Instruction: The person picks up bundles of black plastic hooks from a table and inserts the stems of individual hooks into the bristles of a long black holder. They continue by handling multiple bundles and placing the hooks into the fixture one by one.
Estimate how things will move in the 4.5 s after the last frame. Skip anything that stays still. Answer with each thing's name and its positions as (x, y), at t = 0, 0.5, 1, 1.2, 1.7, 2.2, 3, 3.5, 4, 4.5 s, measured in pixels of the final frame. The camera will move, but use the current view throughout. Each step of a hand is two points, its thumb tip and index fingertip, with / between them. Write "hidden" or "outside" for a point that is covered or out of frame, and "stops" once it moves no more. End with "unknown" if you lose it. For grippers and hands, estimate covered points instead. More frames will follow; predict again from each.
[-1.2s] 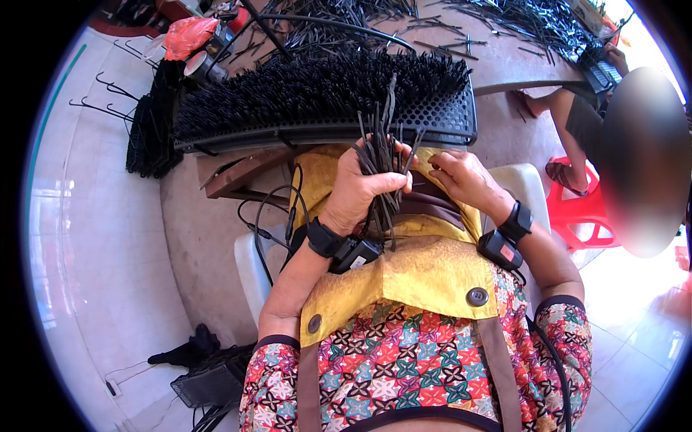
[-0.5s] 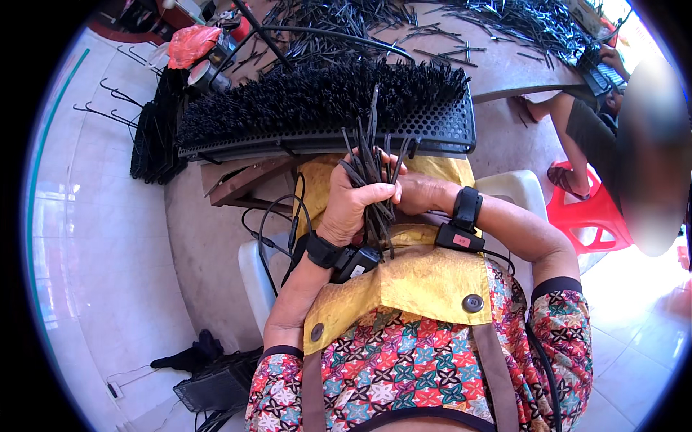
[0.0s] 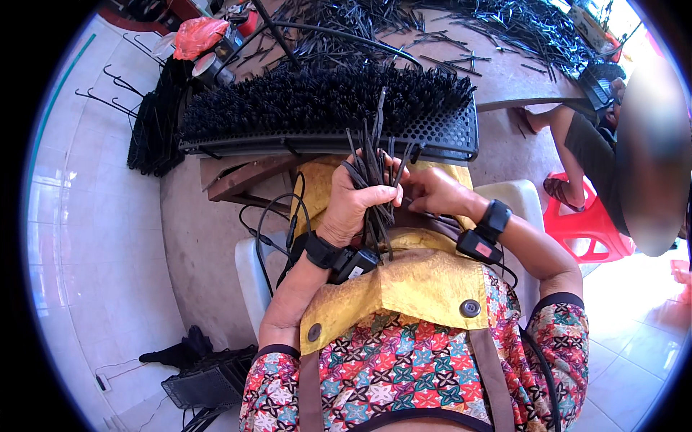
bundle of black plastic hooks: (374, 184) (380, 187) (383, 188) (383, 189) (382, 188) (383, 188) (385, 189) stops
thin black plastic hook: hidden (466, 190) (457, 106) (452, 104) hidden hidden (457, 109) (447, 100) hidden hidden
thin black plastic hook: (378, 119) (388, 120) (395, 121) (396, 121) (395, 121) (394, 121) (401, 122) (399, 122) (403, 125) (412, 138)
left hand: (395, 192)/(390, 162) (399, 195)/(395, 164) (402, 196)/(398, 168) (402, 197)/(399, 168) (402, 194)/(400, 167) (402, 197)/(397, 168) (404, 198)/(401, 173) (403, 198)/(401, 172) (406, 200)/(404, 174) (409, 196)/(409, 161)
right hand: (414, 208)/(401, 190) (470, 170)/(468, 150) (475, 83)/(482, 75) (459, 85)/(466, 77) (443, 119)/(449, 103) (439, 93)/(448, 93) (484, 96)/(485, 87) (458, 90)/(460, 77) (429, 117)/(433, 89) (427, 127)/(426, 120)

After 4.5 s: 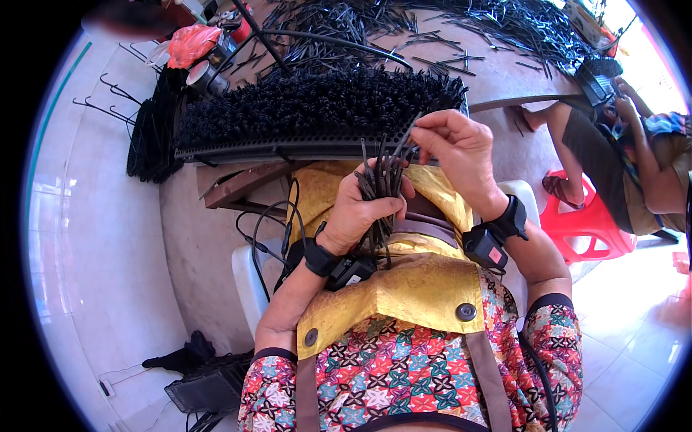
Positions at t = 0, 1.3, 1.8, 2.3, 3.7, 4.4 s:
thin black plastic hook: (402, 143) hidden (426, 132) (420, 122) (427, 116) hidden
right hand: (417, 131)/(417, 124) (417, 175)/(409, 151) (436, 115)/(436, 93) (432, 101)/(434, 90) (452, 97)/(455, 88) (403, 151)/(403, 126)

